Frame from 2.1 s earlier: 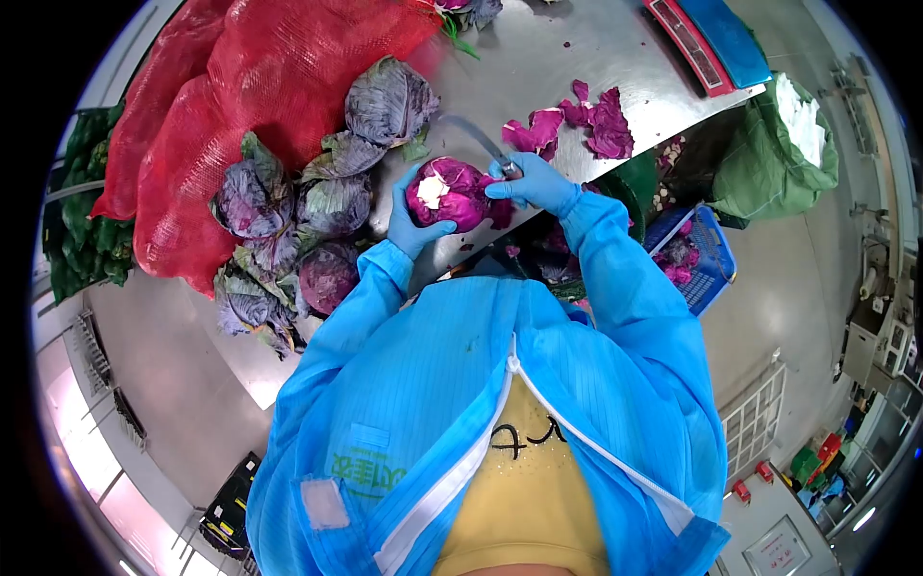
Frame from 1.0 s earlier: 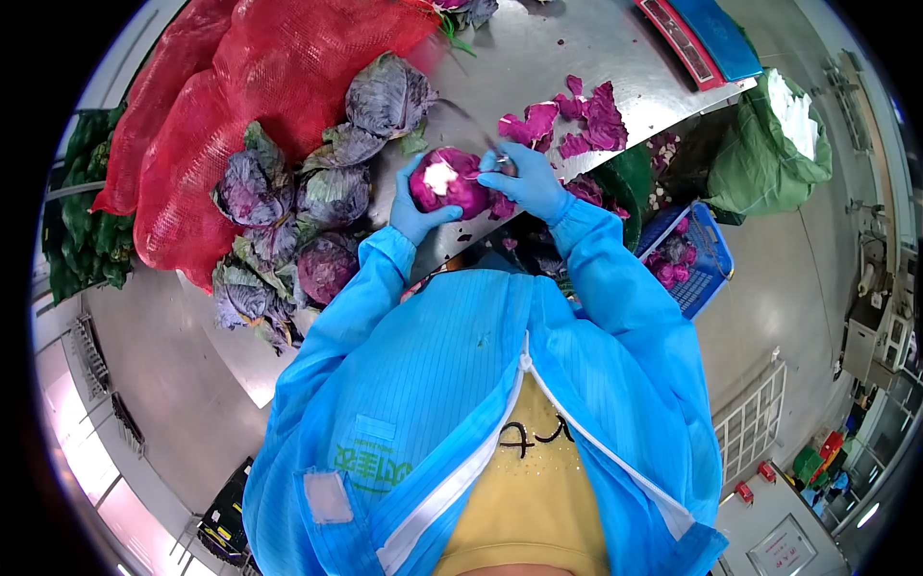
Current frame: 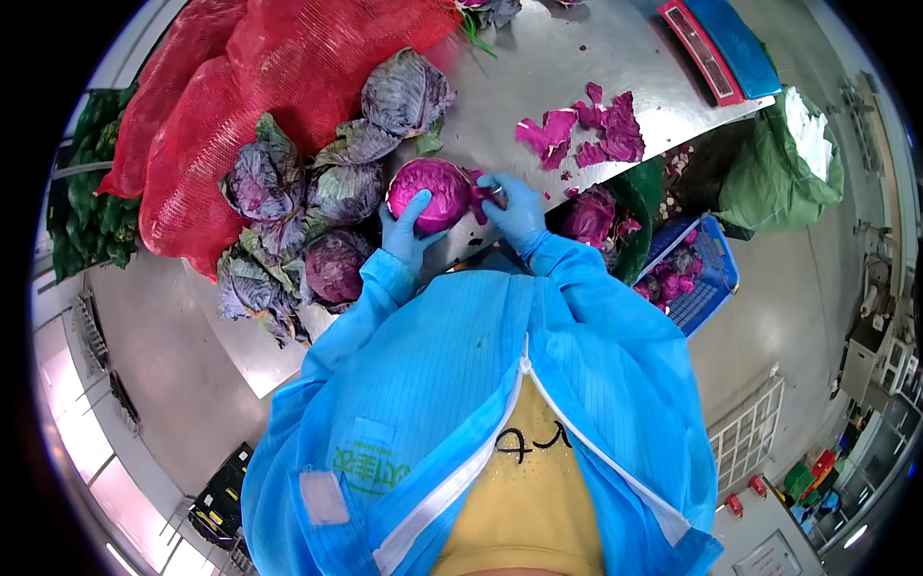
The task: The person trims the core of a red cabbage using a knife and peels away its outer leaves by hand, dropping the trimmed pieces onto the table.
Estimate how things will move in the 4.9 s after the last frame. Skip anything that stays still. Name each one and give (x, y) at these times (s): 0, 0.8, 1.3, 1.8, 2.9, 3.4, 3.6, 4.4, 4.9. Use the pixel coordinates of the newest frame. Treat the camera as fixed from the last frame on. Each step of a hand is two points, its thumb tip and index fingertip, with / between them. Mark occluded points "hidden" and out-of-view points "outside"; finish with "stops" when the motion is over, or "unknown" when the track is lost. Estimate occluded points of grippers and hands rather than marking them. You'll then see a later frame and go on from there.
peeled red cabbage: (430, 194) (469, 195) (464, 196) (483, 197) (488, 192) (494, 190) (483, 196) (500, 186) (505, 188)
curved knife: (487, 187) (510, 162) (483, 193) (554, 174) (500, 189) (512, 172) (542, 177) (516, 165) (518, 160)
cabbage core piece: hidden hidden hidden hidden hidden (508, 157) (503, 105) stops
purple cabbage leaf: (477, 197) (566, 127) stops
left hand: (426, 197)/(398, 191) (464, 205)/(437, 152) (477, 211)/(434, 168) (500, 228)/(456, 162) (503, 219)/(461, 156) (504, 223)/(470, 156) (492, 230)/(462, 160) (510, 224)/(476, 152) (513, 222)/(484, 150)
right hand: (483, 204)/(485, 181) (498, 206)/(519, 166) (501, 212)/(510, 185) (547, 181)/(554, 162) (523, 223)/(532, 216) (536, 190)/(539, 187) (538, 202)/(550, 184) (529, 191)/(533, 169) (534, 181)/(536, 171)

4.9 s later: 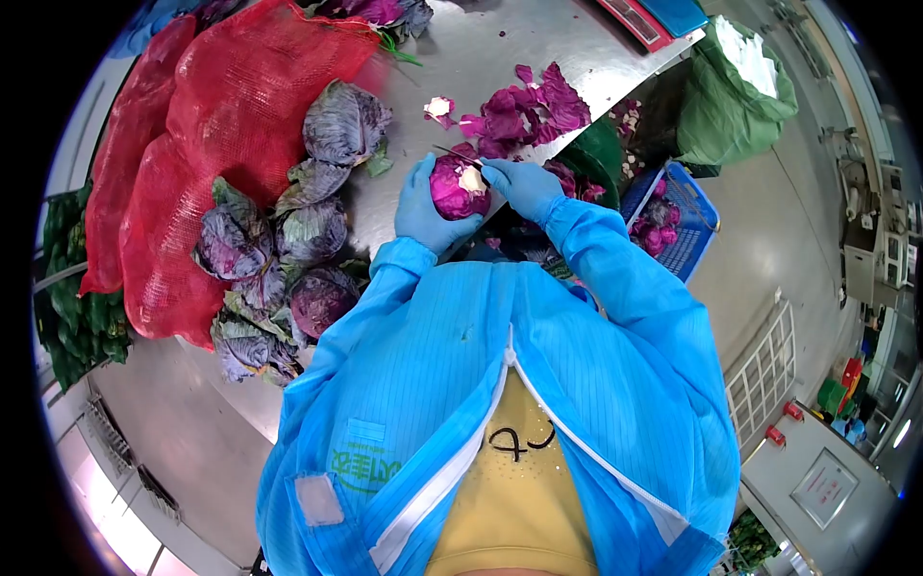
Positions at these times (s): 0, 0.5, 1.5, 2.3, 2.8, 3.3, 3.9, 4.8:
peeled red cabbage: (459, 187) (458, 185) (458, 205) (451, 203) (442, 206) (423, 203) (414, 200) (410, 201)
curved knife: (464, 157) (464, 151) (459, 151) (470, 152) (469, 172) (509, 142) (433, 190) (428, 151)
left hand: (475, 218)/(429, 157) (474, 216)/(424, 159) (469, 236)/(436, 171) (462, 237)/(426, 171) (458, 239)/(413, 177) (443, 235)/(393, 178) (430, 228)/(383, 180) (421, 225)/(375, 178)
right hand: (484, 173)/(485, 163) (477, 159)/(481, 160) (475, 184)/(471, 167) (464, 163)/(473, 151) (463, 202)/(473, 179) (501, 157)/(512, 140) (456, 201)/(451, 178) (438, 191)/(429, 159)

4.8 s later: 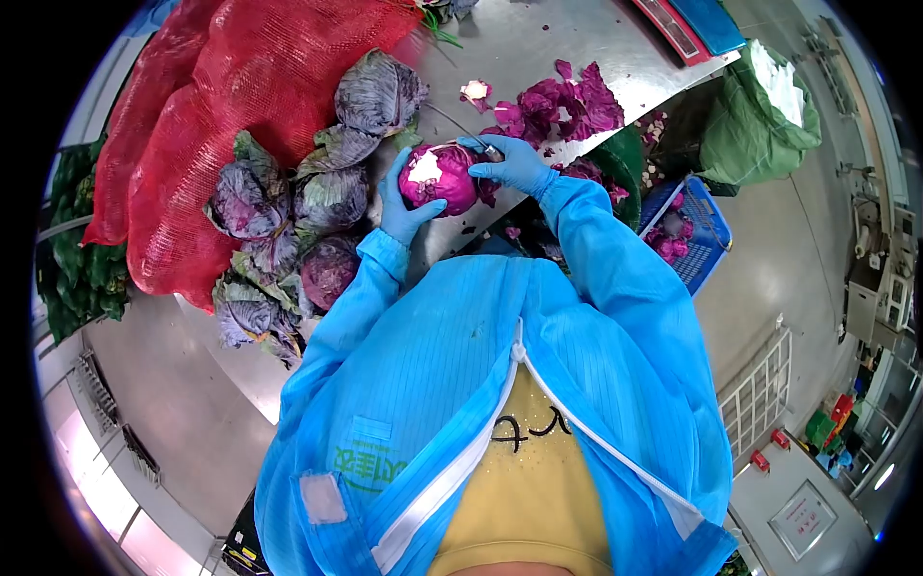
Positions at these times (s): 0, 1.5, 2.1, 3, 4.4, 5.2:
peeled red cabbage: (438, 179) (437, 194) (444, 199) (432, 170) (451, 156) (469, 161)
curved knife: (463, 131) (457, 141) (465, 129) (496, 137) (443, 184) (492, 141)
large purple cabbage leaf: hidden (440, 164) (457, 157) (559, 69) stops
left hand: (446, 205)/(404, 152) (457, 223)/(404, 166) (463, 229)/(417, 169) (430, 194)/(401, 163) (475, 191)/(433, 141) (482, 197)/(444, 133)
right hand: (469, 172)/(463, 140) (461, 177)/(465, 169) (479, 155)/(489, 150) (464, 168)/(492, 115) (481, 168)/(470, 149) (498, 161)/(498, 136)

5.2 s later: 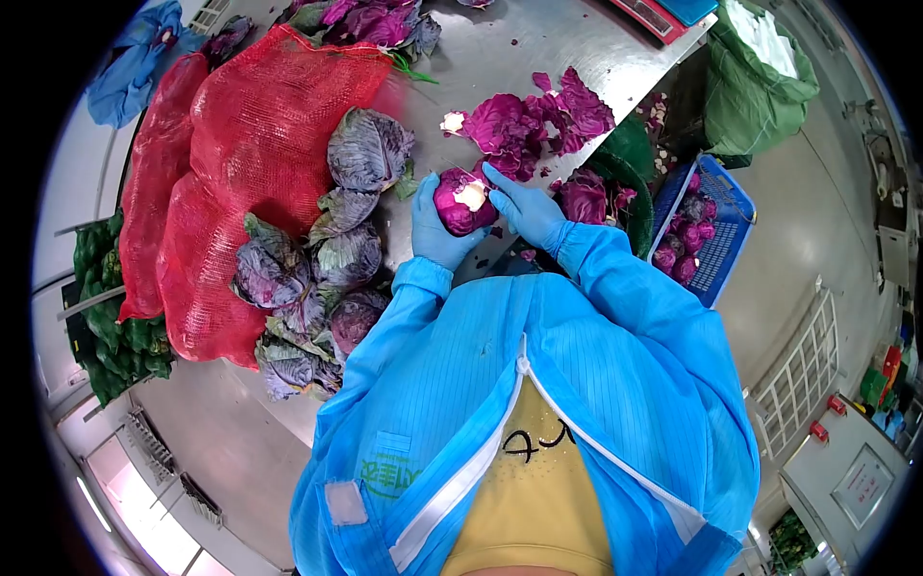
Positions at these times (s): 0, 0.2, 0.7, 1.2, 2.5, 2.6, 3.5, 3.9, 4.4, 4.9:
peeled red cabbage: (464, 200) (467, 198) (474, 194) (475, 195) (462, 221) (463, 219) (449, 225) (440, 222) stops
curved knife: (482, 176) (483, 172) (478, 168) (475, 165) (467, 153) (470, 154) (477, 144) (449, 182) (452, 183) (438, 158)
left hand: (485, 232)/(434, 178) (484, 230)/(436, 174) (492, 225)/(443, 169) (494, 227)/(444, 172) (483, 250)/(431, 200) (481, 248)/(432, 198) (475, 263)/(414, 210) (469, 252)/(406, 202) (467, 250)/(410, 199) (462, 249)/(409, 198)
right hand: (491, 196)/(488, 169) (493, 196)/(490, 164) (493, 188)/(496, 167) (493, 179)/(491, 166) (473, 192)/(479, 187) (475, 192)/(479, 190) (482, 179)/(492, 162) (469, 211)/(462, 185) stops

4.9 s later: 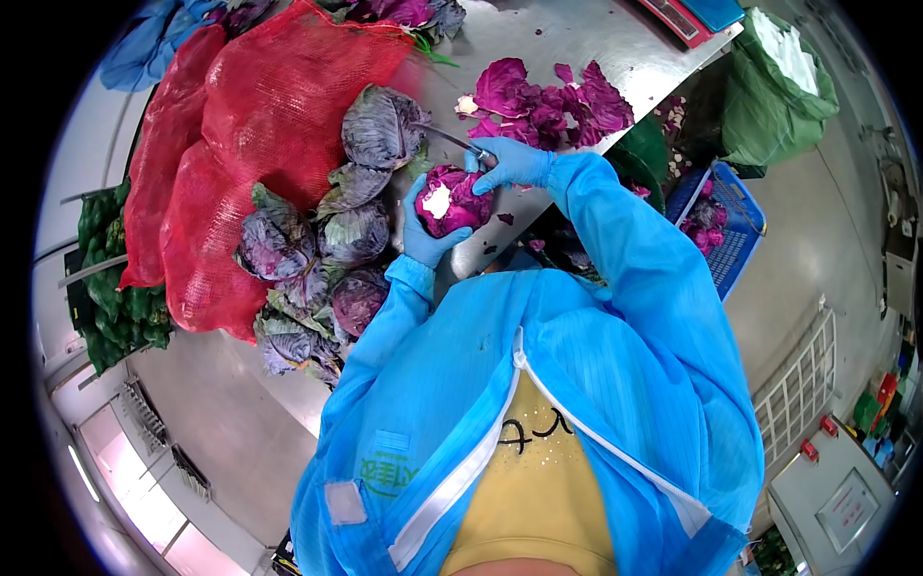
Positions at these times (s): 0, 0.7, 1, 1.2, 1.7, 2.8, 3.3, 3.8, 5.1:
peeled red cabbage: (453, 202) (452, 197) (452, 191) (451, 191) (448, 190) (440, 197) (438, 200) (437, 215) (441, 218)
curved knife: (454, 140) (477, 124) (531, 135) (487, 162) (525, 149) (477, 163) (491, 186) (459, 161) (458, 186)
purple cabbage leaf: hidden (478, 174) (499, 145) stops
left hand: (472, 233)/(422, 179) (474, 224)/(422, 177) (473, 215)/(421, 177) (474, 215)/(422, 177) (462, 209)/(417, 182) (445, 202)/(404, 200) (436, 206)/(405, 206) (439, 234)/(405, 215) (453, 226)/(413, 197)
right hand: (475, 195)/(475, 174) (480, 176)/(483, 168) (511, 152)/(522, 129) (466, 183)/(487, 137) (493, 183)/(509, 171) (463, 208)/(489, 165) (478, 192)/(488, 185) (454, 195)/(462, 190) (460, 217)/(457, 175)

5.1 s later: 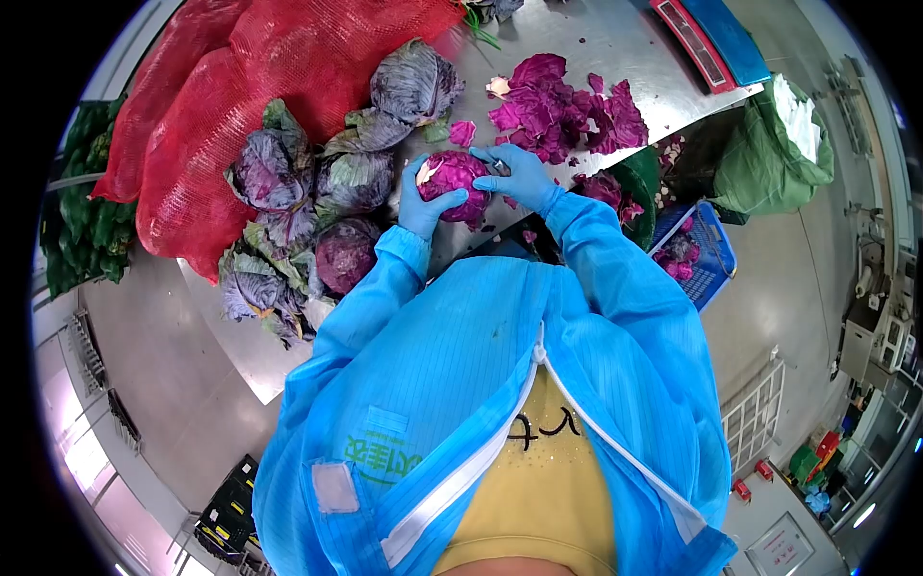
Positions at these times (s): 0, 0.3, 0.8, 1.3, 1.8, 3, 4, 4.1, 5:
peeled red cabbage: (453, 184) (460, 186) (465, 189) (460, 189) (473, 178) (502, 170) (499, 178) (492, 180) (493, 194)
curved knife: (479, 157) (474, 154) (530, 124) (474, 169) (509, 154) (505, 138) (523, 158) (518, 150) (509, 140)
left hand: (465, 194)/(428, 158) (475, 206)/(436, 156) (478, 220)/(444, 153) (493, 216)/(438, 170) (489, 213)/(445, 141) (514, 200)/(479, 131) (505, 211)/(478, 139) (501, 214)/(471, 140) (497, 226)/(480, 155)
right hand: (474, 187)/(478, 147) (491, 173)/(489, 145) (514, 127)/(527, 100) (461, 182)/(471, 169) (501, 169)/(511, 132) (521, 166)/(522, 139) (513, 165)/(515, 139) (507, 163)/(509, 145) (510, 176)/(513, 168)

